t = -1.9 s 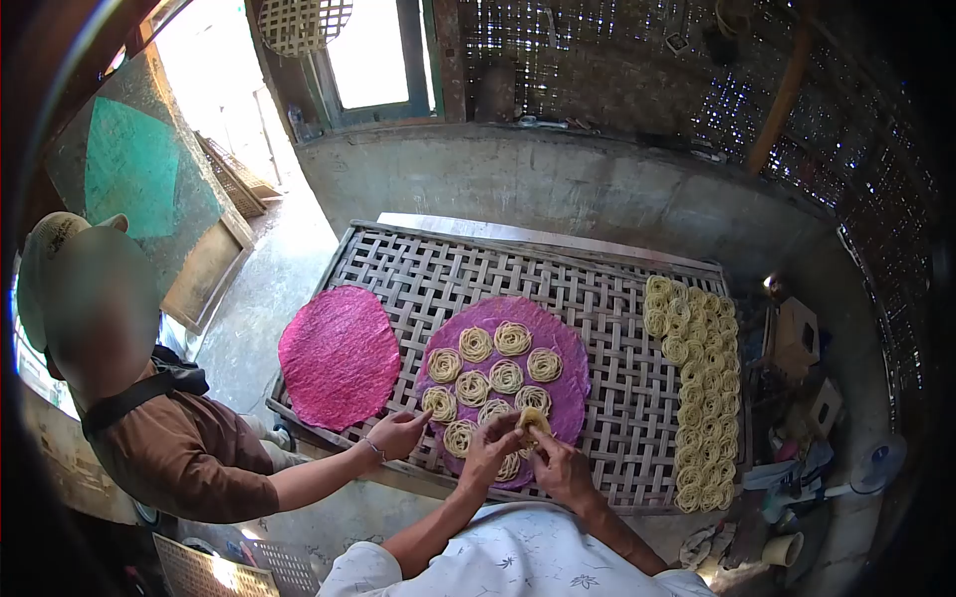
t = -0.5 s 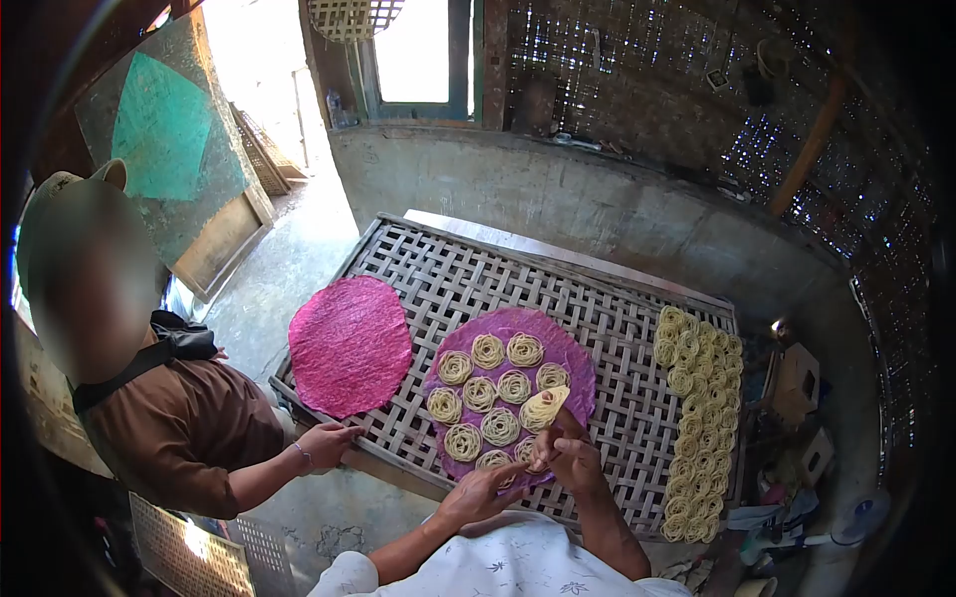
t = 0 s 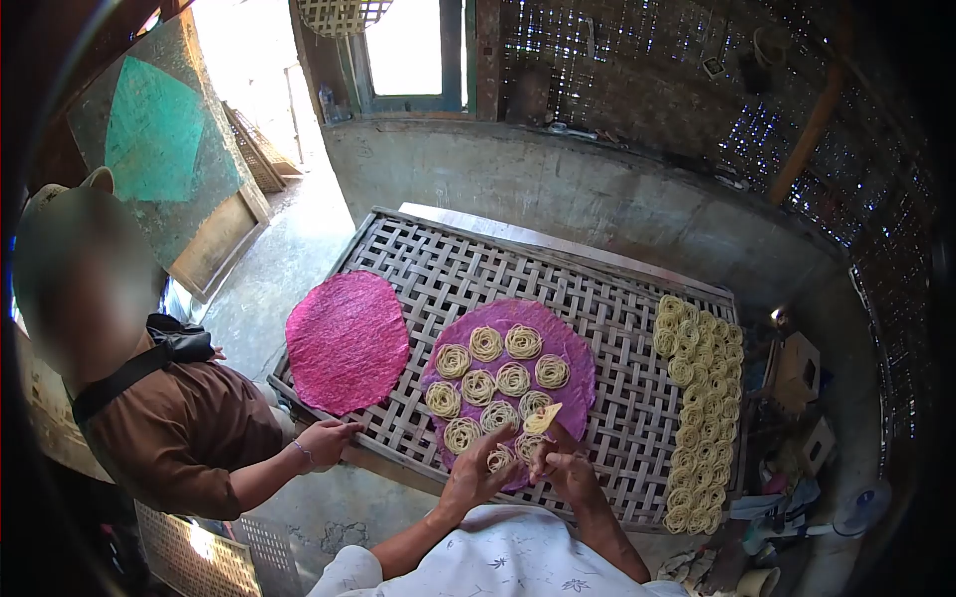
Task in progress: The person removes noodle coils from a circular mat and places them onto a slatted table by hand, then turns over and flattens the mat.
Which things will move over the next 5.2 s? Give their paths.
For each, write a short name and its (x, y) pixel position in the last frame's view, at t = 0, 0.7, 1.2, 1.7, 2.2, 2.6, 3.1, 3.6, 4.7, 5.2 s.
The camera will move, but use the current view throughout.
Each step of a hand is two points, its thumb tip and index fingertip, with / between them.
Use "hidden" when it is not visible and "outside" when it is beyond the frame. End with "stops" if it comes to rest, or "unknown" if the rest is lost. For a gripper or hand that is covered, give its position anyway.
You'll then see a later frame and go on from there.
yellow noodle coil: (542, 419) (512, 432) (501, 430) (503, 436) (522, 447) (519, 446) (517, 444) (536, 447) (554, 467) (557, 471)
left hand: (520, 465)/(511, 425) (505, 450)/(503, 425) (497, 439)/(499, 436) (504, 443)/(504, 440) (514, 453)/(510, 439) (513, 450)/(503, 435) (513, 449)/(507, 437) (536, 476)/(545, 451) (551, 468)/(549, 460) (548, 472)/(550, 450)
right hand: (554, 458)/(542, 415) (525, 474)/(510, 436) (522, 457)/(513, 442) (536, 445)/(530, 436) (534, 446)/(530, 440) (534, 449)/(533, 442) (537, 442)/(534, 434) (559, 428)/(534, 430) (566, 461)/(551, 452) (563, 469)/(553, 460)

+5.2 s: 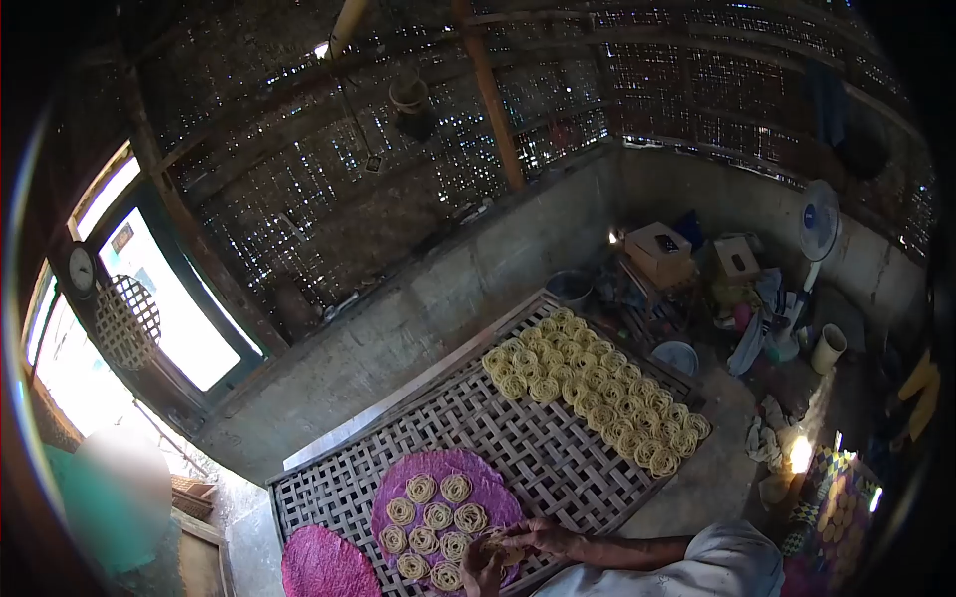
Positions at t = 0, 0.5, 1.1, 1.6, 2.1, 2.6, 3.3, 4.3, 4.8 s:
yellow noodle coil: (500, 546) (515, 527) (549, 462) (523, 400) stops
yellow noodle coil: (456, 488) (456, 488) (456, 488) (456, 488) (456, 488) (457, 487) (539, 465) (559, 424) (553, 406)
left hand: (502, 550)/(490, 537) (522, 524)/(508, 510) (534, 526)/(516, 513) (492, 507)/(468, 497) (452, 487)/(445, 483) (455, 481)/(449, 480) (540, 491)/(519, 479) (469, 517)/(463, 502) (473, 519)/(469, 514)
right hand: (505, 541)/(499, 540) (525, 517)/(517, 516) (550, 457)/(548, 455) (523, 396)/(525, 394) (521, 399)/(524, 386) (537, 481)/(535, 468) (543, 457)/(534, 463) (556, 423)/(560, 418) (554, 400)/(556, 391)

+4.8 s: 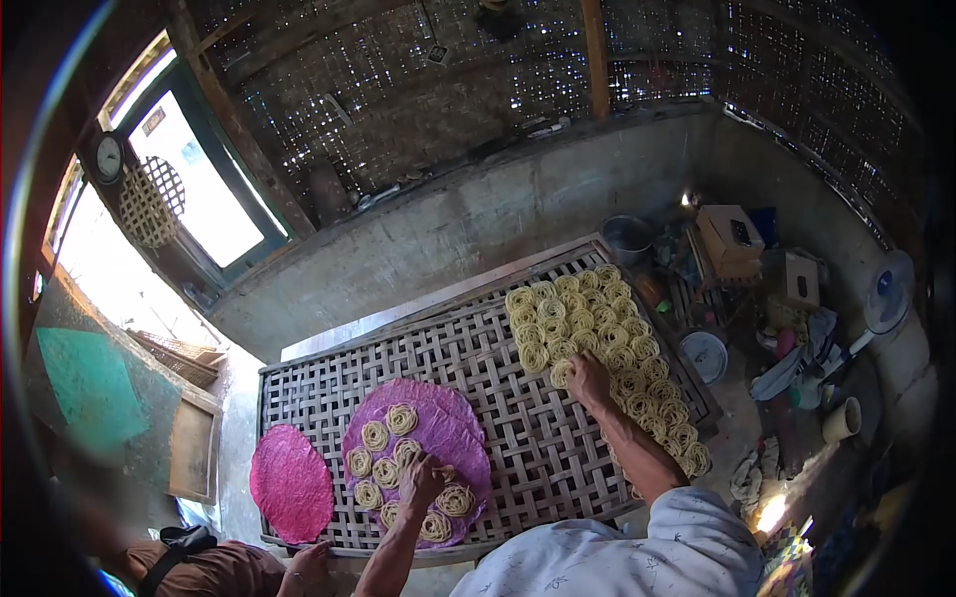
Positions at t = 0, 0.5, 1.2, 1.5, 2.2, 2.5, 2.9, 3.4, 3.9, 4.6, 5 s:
yellow noodle coil: (442, 472) (466, 472) (536, 456) (539, 446) (540, 379) stops
yellow noodle coil: (454, 500) (454, 500) (454, 500) (457, 504) (461, 509) (469, 492) (557, 438) (569, 410) (576, 396) stops
yellow noodle coil: (408, 452) (408, 452) (408, 452) (408, 452) (408, 452) (408, 452) (408, 452) (408, 452) (408, 451) (518, 469) (543, 418)
left hand: (438, 472)/(436, 466) (467, 476)/(466, 471) (476, 505)/(465, 486) (465, 509)/(457, 498) (454, 513)/(450, 500) (475, 494)/(466, 477) (493, 464)/(486, 444) (424, 456)/(402, 442) (396, 451)/(390, 432) (471, 494)/(464, 477) (414, 497)/(401, 497)
right hand: (567, 370)/(573, 360) (504, 469)/(500, 479) (537, 460)/(543, 449) (539, 451)/(545, 441) (539, 375)/(542, 367) (513, 434)/(518, 438) (554, 441)/(553, 432) (572, 412)/(575, 405) (578, 399)/(587, 383) (516, 461)/(511, 461) (545, 422)/(547, 412)

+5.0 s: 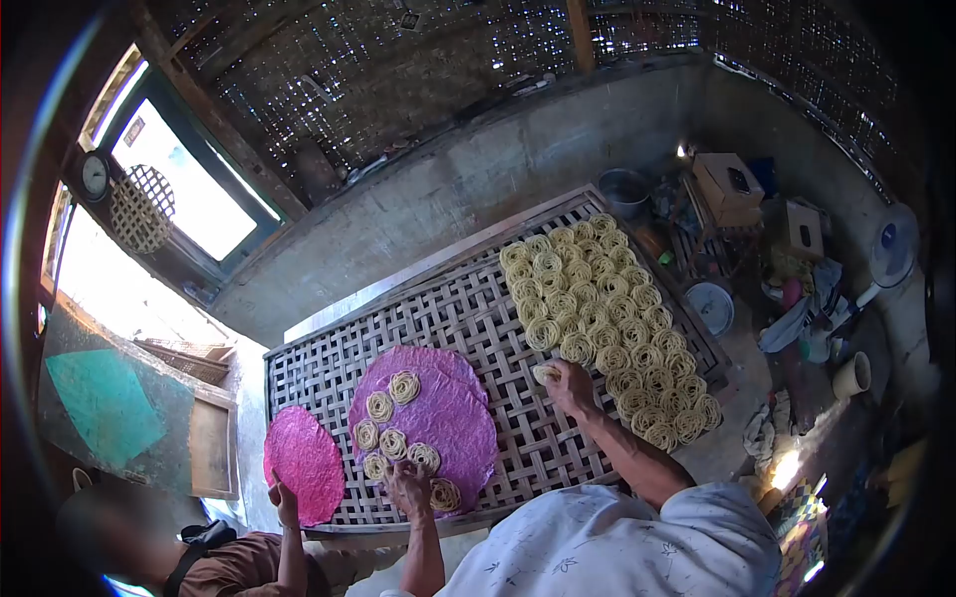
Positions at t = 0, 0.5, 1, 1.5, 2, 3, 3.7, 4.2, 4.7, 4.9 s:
yellow noodle coil: (423, 458) (425, 455) (529, 401) (531, 411) stops
left hand: (421, 466)/(408, 467) (431, 455)/(425, 455) (459, 467)/(439, 452) (453, 483)/(437, 472) (455, 487)/(438, 475) (450, 490)/(432, 477) (446, 493)/(434, 486) stops
right hand: (548, 378)/(549, 368) (544, 371)/(551, 353) (531, 398)/(529, 391) (528, 412)/(533, 404) (526, 408)/(533, 399) stops

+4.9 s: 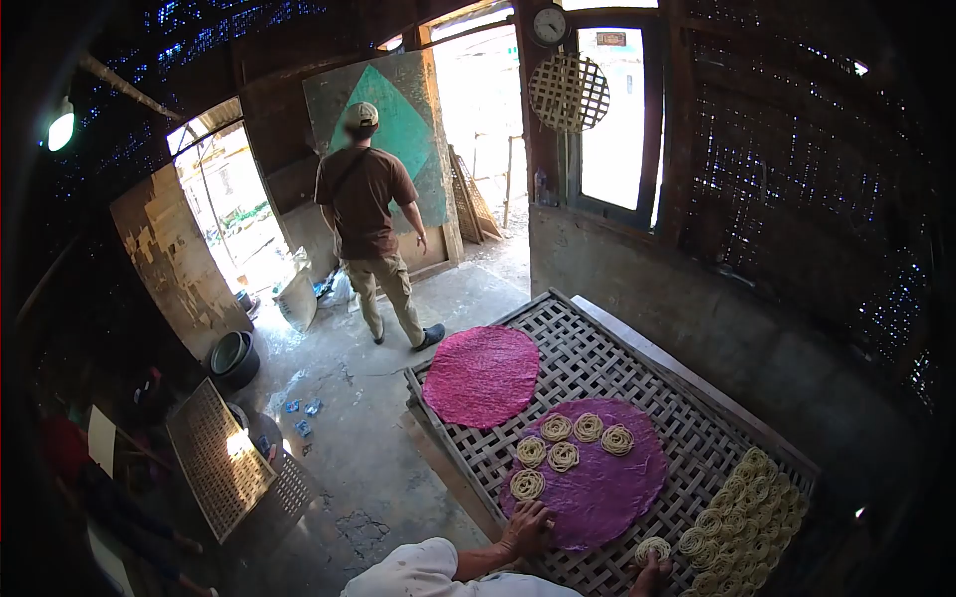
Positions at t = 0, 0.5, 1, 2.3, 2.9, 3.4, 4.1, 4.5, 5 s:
yellow noodle coil: (653, 552) (652, 553) (652, 553) (653, 552) (653, 554) (674, 567) (688, 576) (704, 594) (690, 570)
yellow noodle coil: hidden hidden hidden hidden hidden (566, 508) (607, 526) (601, 537) (615, 536)
left hand: (551, 526)/(551, 515) (551, 527)/(550, 515) (550, 527)/(551, 515) (552, 526)/(553, 517) (551, 525)/(559, 510) (559, 505)/(570, 490) (608, 515)/(616, 514) (598, 528)/(606, 524) (612, 528)/(622, 523)
right hand: (650, 543)/(656, 543) (650, 542)/(656, 542) (651, 541)/(657, 542) (655, 547)/(660, 548) (653, 557)/(660, 552) (677, 568)/(686, 563) (692, 580)/(697, 574) (707, 594)/(709, 594) (695, 572)/(703, 571)

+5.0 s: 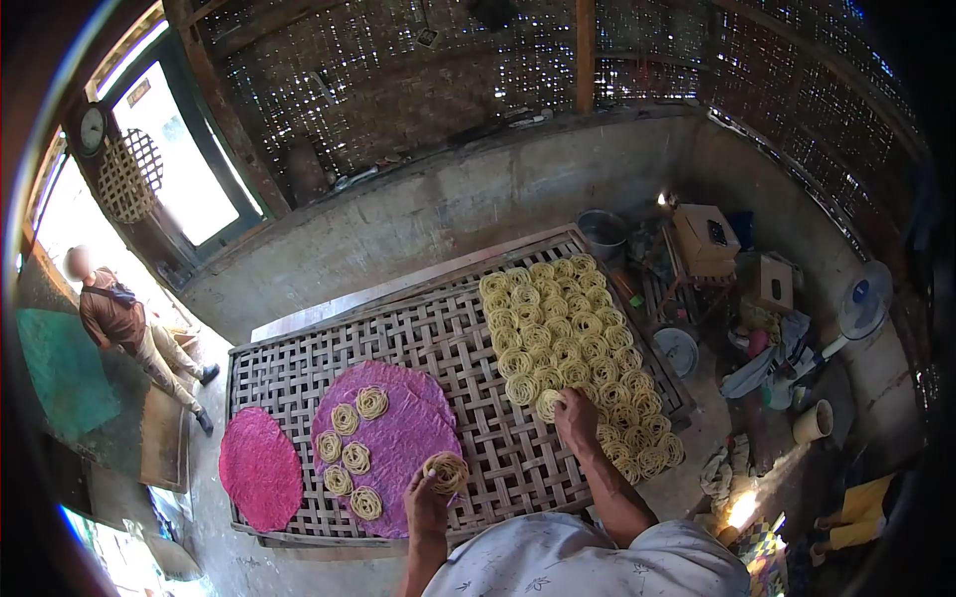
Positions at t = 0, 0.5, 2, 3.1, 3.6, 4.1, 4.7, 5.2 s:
yellow noodle coil: (445, 473) (504, 462) hidden (420, 508) (407, 504) stops
left hand: (432, 474)/(438, 459) (492, 473)/(484, 446) (471, 482)/(468, 471) (404, 500)/(408, 492) (380, 499)/(387, 491) (380, 497)/(388, 489) (377, 497)/(385, 488) (385, 494)/(389, 486)
right hand: (557, 402)/(563, 393) (524, 423)/(502, 443) (476, 467)/(472, 463) (428, 489)/(426, 485) (417, 490)/(417, 484) (414, 488)/(414, 482) stops

